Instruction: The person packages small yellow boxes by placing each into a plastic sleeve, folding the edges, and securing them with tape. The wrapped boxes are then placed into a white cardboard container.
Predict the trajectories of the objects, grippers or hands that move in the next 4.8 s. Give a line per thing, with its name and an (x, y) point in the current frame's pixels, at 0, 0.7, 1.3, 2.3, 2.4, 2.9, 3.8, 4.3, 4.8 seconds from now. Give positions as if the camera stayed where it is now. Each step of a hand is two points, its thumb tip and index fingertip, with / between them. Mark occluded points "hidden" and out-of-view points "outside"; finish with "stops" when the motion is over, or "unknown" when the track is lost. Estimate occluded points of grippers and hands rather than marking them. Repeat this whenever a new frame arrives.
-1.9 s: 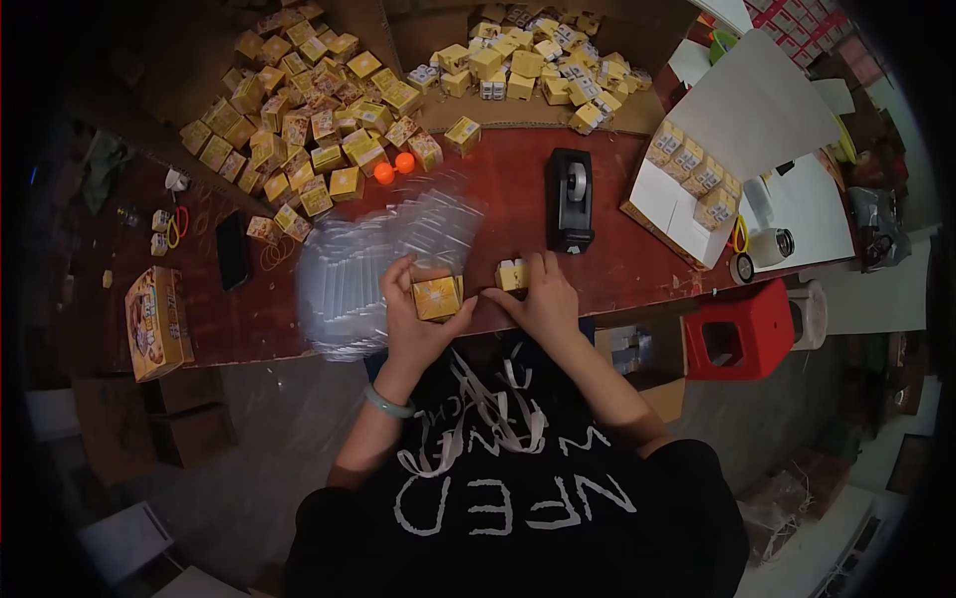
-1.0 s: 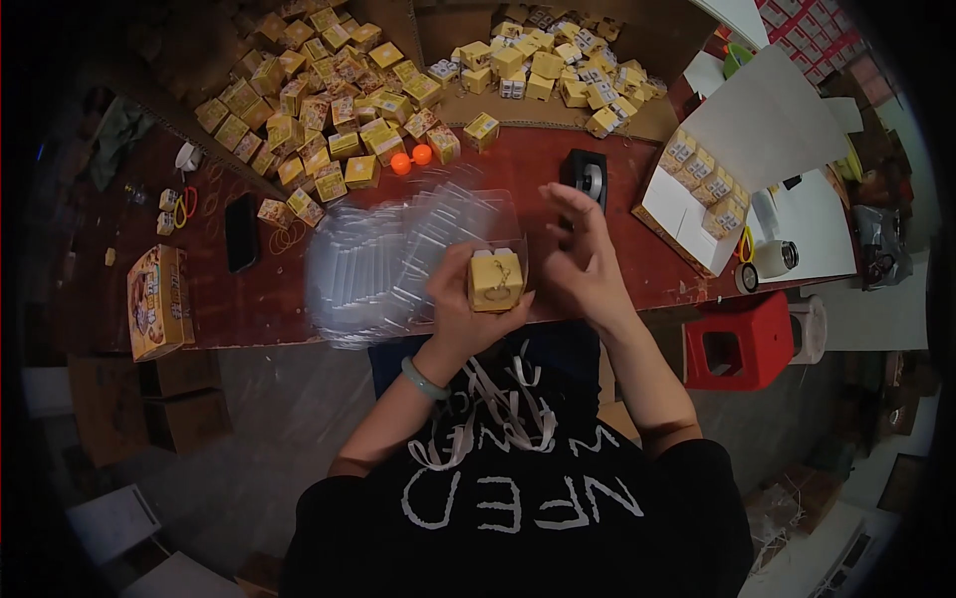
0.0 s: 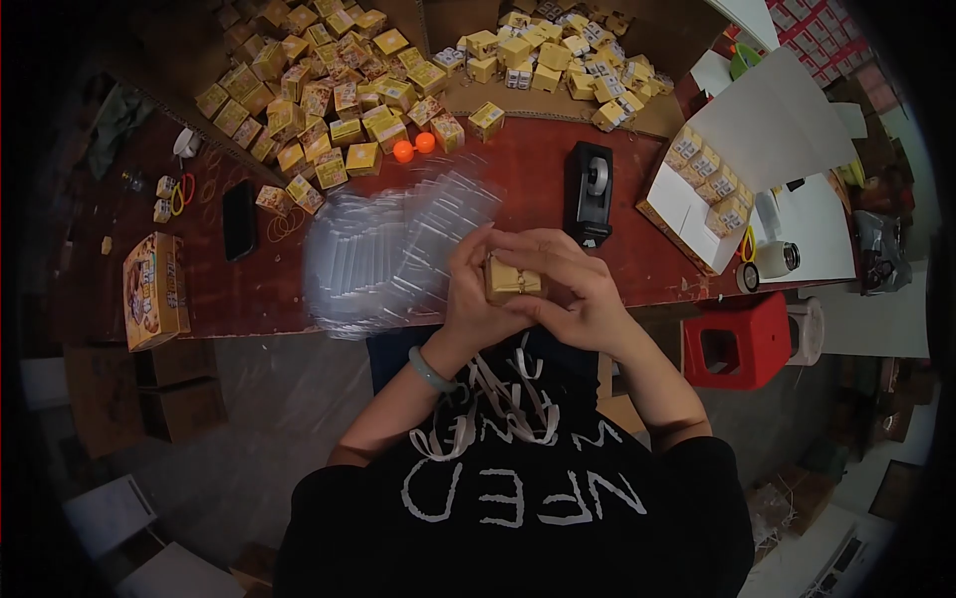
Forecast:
yellow printed box: hidden hidden hidden hidden hidden hidden (560, 325) (582, 326) (603, 368)
small yellow and white carton: (512, 278) (519, 274) (519, 272) (569, 258) (575, 245) (582, 257) (597, 283) (630, 283) (664, 334)
clear plastic sleeve: (512, 278) (519, 274) (519, 272) (569, 263) (576, 248) (580, 263) (588, 295) (617, 299) (650, 346)
left hand: (549, 300)/(483, 227) (551, 297)/(491, 223) (565, 295)/(492, 213) (573, 282)/(577, 257) (578, 270)/(581, 255) (574, 273)/(577, 260) (610, 320)/(600, 250) (616, 299)/(614, 239) (602, 333)/(641, 268)
right hand: (514, 305)/(503, 263) (532, 290)/(514, 252) (539, 273)/(522, 245) (611, 247)/(608, 251) (625, 222)/(619, 222) (598, 239)/(595, 236) (634, 267)/(614, 217) (621, 278)/(601, 224) (659, 363)/(649, 289)

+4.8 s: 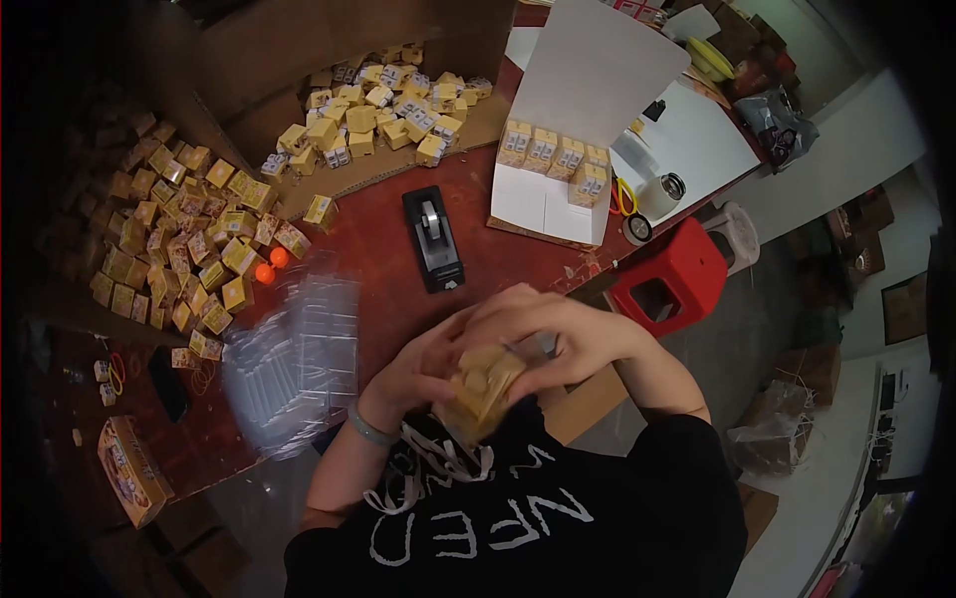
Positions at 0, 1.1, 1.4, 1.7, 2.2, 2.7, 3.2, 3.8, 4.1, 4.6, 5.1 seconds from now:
small yellow and white carton: (487, 377) (585, 204) stops
clear plastic sleeve: (478, 393) (582, 209) stops
clear plastic sleeve: hidden (318, 306) (314, 306) (315, 315) (287, 325) (289, 325) (309, 331) (293, 333) (258, 356) (293, 366) (293, 372)
yellow printed box: (321, 212) (321, 212) (321, 212) (321, 212) (321, 212) (321, 212) (321, 212) (321, 212) (314, 216) (386, 322) (389, 328)
left hand: (449, 389)/(480, 300) (366, 337)/(293, 317) (358, 338)/(278, 308) (344, 333)/(276, 303) (316, 310)/(216, 299) (351, 335)/(273, 307) (347, 338)/(309, 310) (332, 342)/(284, 313) (300, 352)/(244, 328) (329, 366)/(278, 339) (328, 370)/(276, 343)
right hand: (514, 394)/(468, 333) (318, 281)/(328, 262) (316, 283)/(333, 273) (321, 271)/(334, 267) (333, 363)/(316, 353) (329, 330)/(299, 285) (333, 317)/(318, 285) (326, 309)/(319, 266) (314, 228)/(311, 199) (393, 342)/(386, 309) (420, 314)/(419, 299)

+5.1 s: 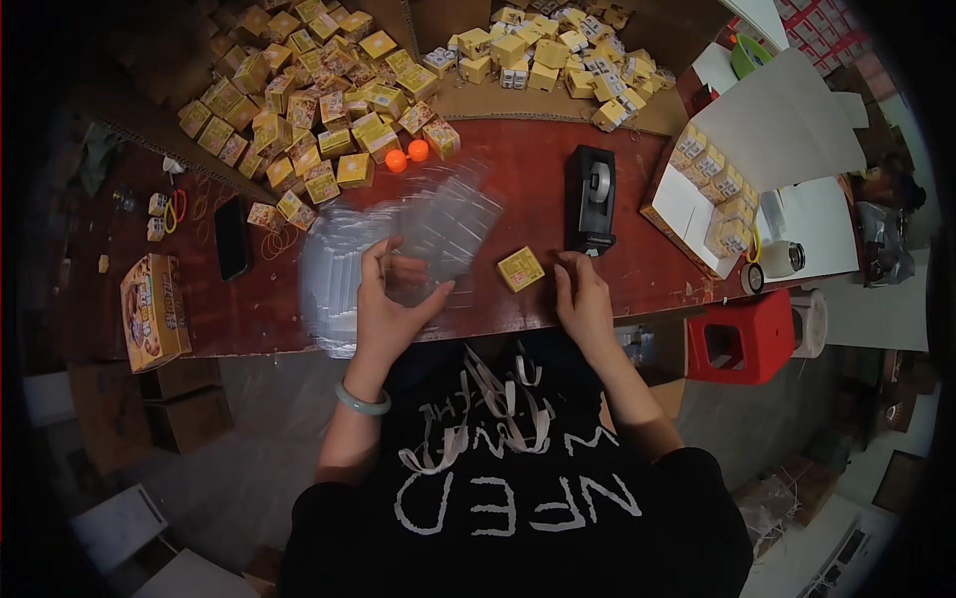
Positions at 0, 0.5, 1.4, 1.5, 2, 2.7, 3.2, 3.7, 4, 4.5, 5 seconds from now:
clear plastic sleeve: (414, 277) (455, 273) (471, 273) (470, 274) (491, 285) (507, 284) (529, 288) (558, 257) (559, 255) (587, 292) (602, 309)
yellow printed box: (520, 269) (519, 209) (478, 245) (475, 249) (491, 279) (506, 279) (525, 287) (550, 256) (550, 254) (577, 291) (590, 307)
left hand: (448, 288)/(400, 238) (482, 296)/(436, 244) (505, 277)/(448, 224) (506, 279)/(447, 225) (523, 305)/(478, 258) (538, 299)/(473, 243) (555, 302)/(519, 245) (570, 286)/(573, 277) (568, 286)/(573, 275) (593, 327)/(590, 265) (607, 342)/(604, 274)
right hand: (558, 269)/(561, 253) (522, 253)/(546, 195) (504, 269)/(485, 232) (500, 273)/(481, 240) (519, 255)/(500, 234) (522, 268)/(502, 247) (542, 280)/(533, 270) (598, 226)/(593, 229) (593, 254)/(590, 254) (644, 282)/(641, 259) (615, 305)/(597, 254)

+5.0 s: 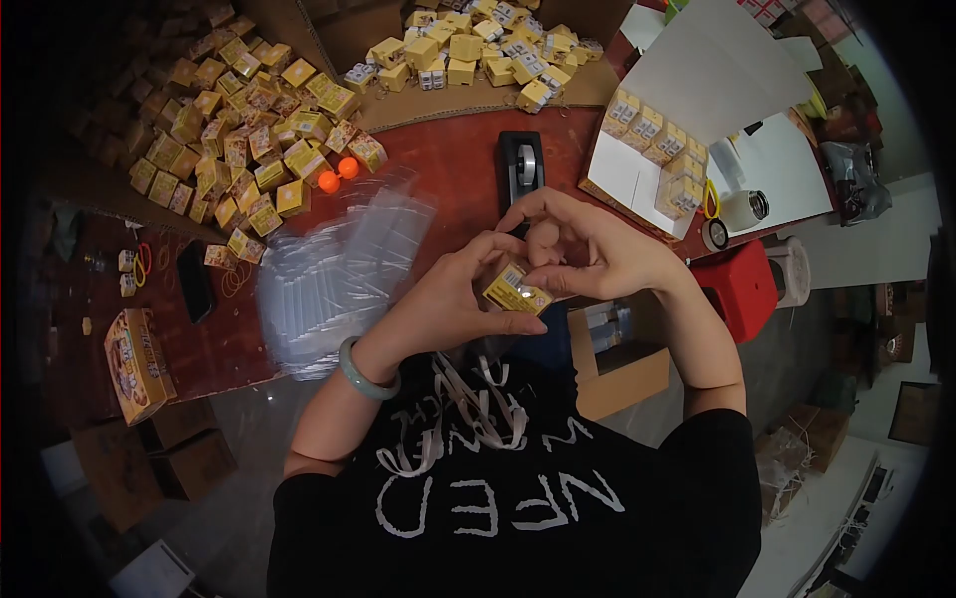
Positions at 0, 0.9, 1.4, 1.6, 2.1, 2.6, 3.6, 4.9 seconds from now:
clear plastic sleeve: (515, 292) (467, 300) (434, 262) (410, 262) (354, 290) (393, 284) (428, 292) (424, 294)
yellow printed box: (515, 292) (458, 300) (432, 270) (410, 266) (354, 296) (395, 293) hidden hidden
small yellow and white carton: (533, 96) (533, 96) (536, 96) (539, 85) (459, 259) (450, 237) (430, 291) (426, 293)
left hand: (536, 324)/(527, 255) (485, 317)/(466, 257) (471, 278)/(430, 235) (451, 274)/(405, 233) (392, 292)/(348, 265) (431, 293)/(374, 255) (468, 290)/(409, 282) (489, 298)/(398, 244)
right hand: (532, 285)/(505, 236) (494, 273)/(495, 281) (522, 99)/(550, 82) (520, 88)/(543, 75) (451, 268)/(449, 241) (450, 254)/(450, 222) (428, 265)/(402, 253) (434, 315)/(413, 301)

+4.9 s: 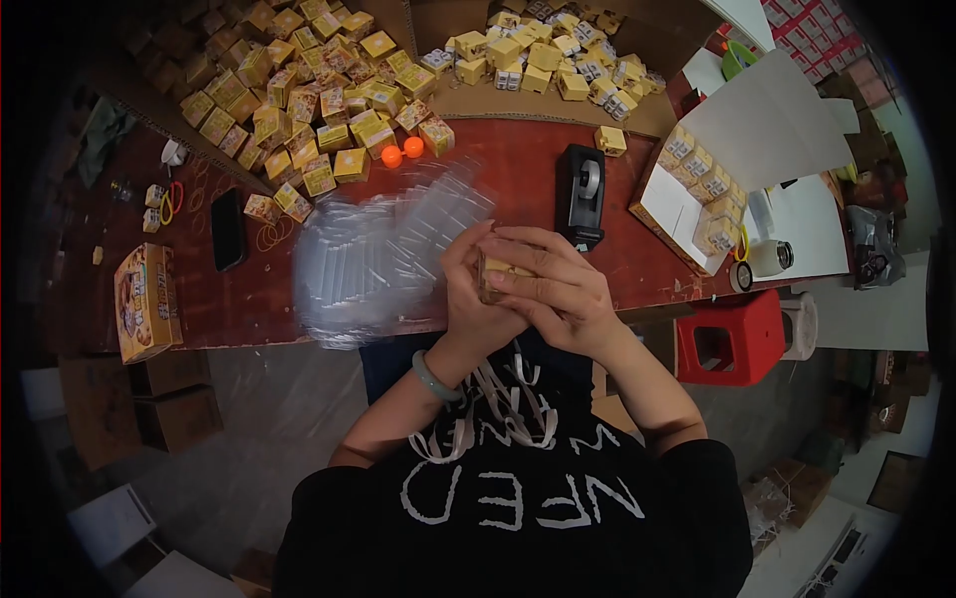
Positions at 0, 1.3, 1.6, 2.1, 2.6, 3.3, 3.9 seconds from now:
clear plastic sleeve: (499, 278) (529, 252) (547, 263) (531, 254) (554, 279) (575, 292) (574, 369)
yellow printed box: hidden hidden hidden hidden (559, 301) (571, 326) (590, 385)
small yellow and white carton: (499, 278) (535, 247) (556, 256) (538, 248) (561, 263) (586, 280) (594, 356)
left hand: (553, 295)/(480, 226) (563, 272)/(538, 246) (561, 274)/(563, 263) (556, 278)/(558, 269) (583, 269)/(574, 238) (617, 312)/(595, 240) (588, 350)/(617, 271)
right hand: (506, 300)/(494, 281) (556, 252)/(556, 213) (619, 239)/(622, 231) (595, 234)/(589, 236) (635, 259)/(635, 251) (621, 271)/(593, 230) (619, 386)/(609, 319)

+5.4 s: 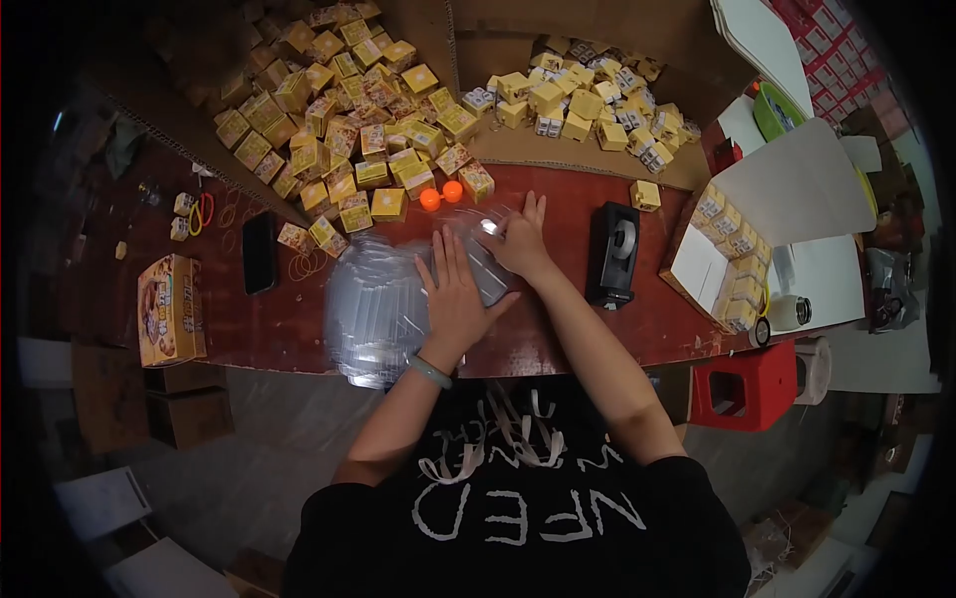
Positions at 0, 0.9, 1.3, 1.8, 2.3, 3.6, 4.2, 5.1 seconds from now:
clear plastic sleeve: (484, 257) (485, 275) (512, 284) (513, 283) (514, 314) (396, 286) (461, 302) (485, 319)
yellow printed box: (475, 181) (475, 181) (475, 181) (475, 181) (475, 181) (515, 229) (529, 294) (512, 296)
left hand: (514, 296)/(453, 236) (529, 327)/(460, 242) (525, 328)/(489, 300) (524, 342)/(500, 314) (529, 335)/(515, 297) (410, 316)/(387, 276) (479, 321)/(444, 280) (515, 333)/(473, 283)
right hand: (479, 240)/(498, 233) (488, 340)/(479, 289) (546, 314)/(550, 248) (528, 314)/(536, 303) (550, 311)/(556, 275) (527, 246)/(518, 223) (519, 306)/(542, 273) (532, 330)/(511, 288)

